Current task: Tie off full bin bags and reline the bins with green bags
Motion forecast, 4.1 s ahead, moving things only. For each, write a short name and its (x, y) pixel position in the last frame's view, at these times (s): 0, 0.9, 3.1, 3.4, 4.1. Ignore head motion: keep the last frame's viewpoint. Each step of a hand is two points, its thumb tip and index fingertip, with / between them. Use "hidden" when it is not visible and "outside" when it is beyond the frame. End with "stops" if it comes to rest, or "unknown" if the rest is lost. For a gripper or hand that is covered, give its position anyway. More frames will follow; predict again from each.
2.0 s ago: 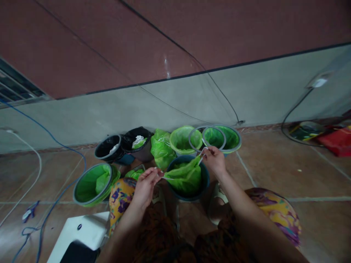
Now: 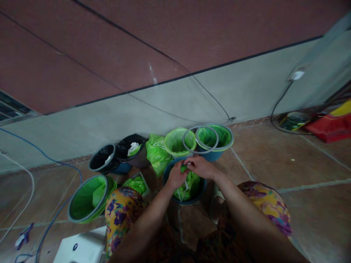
left hand: (187, 169)/(186, 162) (183, 178)/(181, 173) (186, 175)/(188, 180) (184, 174)/(183, 181) (177, 177)/(182, 174)
right hand: (190, 166)/(183, 166) (195, 153)/(193, 150) (188, 152)/(183, 149) (184, 173)/(179, 173) (182, 173)/(177, 177)

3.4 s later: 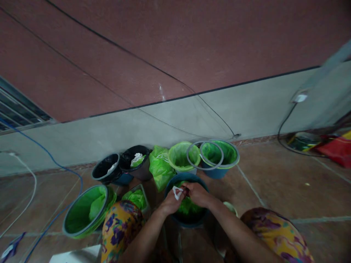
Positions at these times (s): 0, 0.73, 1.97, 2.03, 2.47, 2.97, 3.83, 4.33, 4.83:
left hand: (188, 192)/(186, 200) (180, 194)/(186, 192) (173, 194)/(176, 196) (175, 192)/(176, 197) unknown
right hand: (187, 191)/(182, 190) (185, 190)/(180, 194) (192, 185)/(190, 186) (189, 184)/(188, 186) (188, 185)/(183, 186) (185, 186)/(177, 183) (192, 194)/(190, 195) (185, 188)/(183, 192) (189, 186)/(186, 187)

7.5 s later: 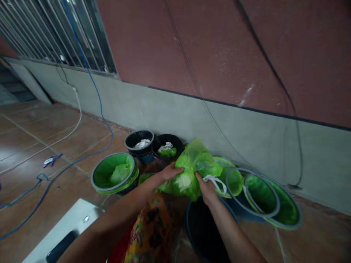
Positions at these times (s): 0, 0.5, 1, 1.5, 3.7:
filled green bin bag with white drawstring: (189, 175) (178, 179) (170, 181) stops

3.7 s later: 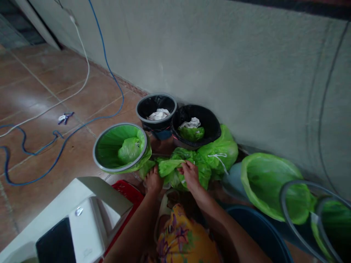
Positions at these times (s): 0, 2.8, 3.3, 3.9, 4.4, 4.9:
empty green bin bag: (169, 168) hidden hidden (278, 198) outside outside
left hand: (163, 176)/(156, 164) (179, 185)/(174, 167) unknown

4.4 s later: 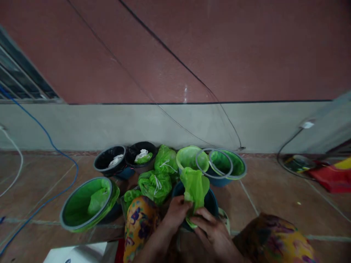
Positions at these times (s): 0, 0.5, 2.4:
empty green bin bag: (194, 189) (189, 201) (196, 223)
left hand: (191, 199)/(192, 206) (165, 195)/(163, 192) (163, 200)/(168, 197)
right hand: (195, 225)/(188, 226) (212, 243)/(204, 242) (219, 188)/(212, 189)

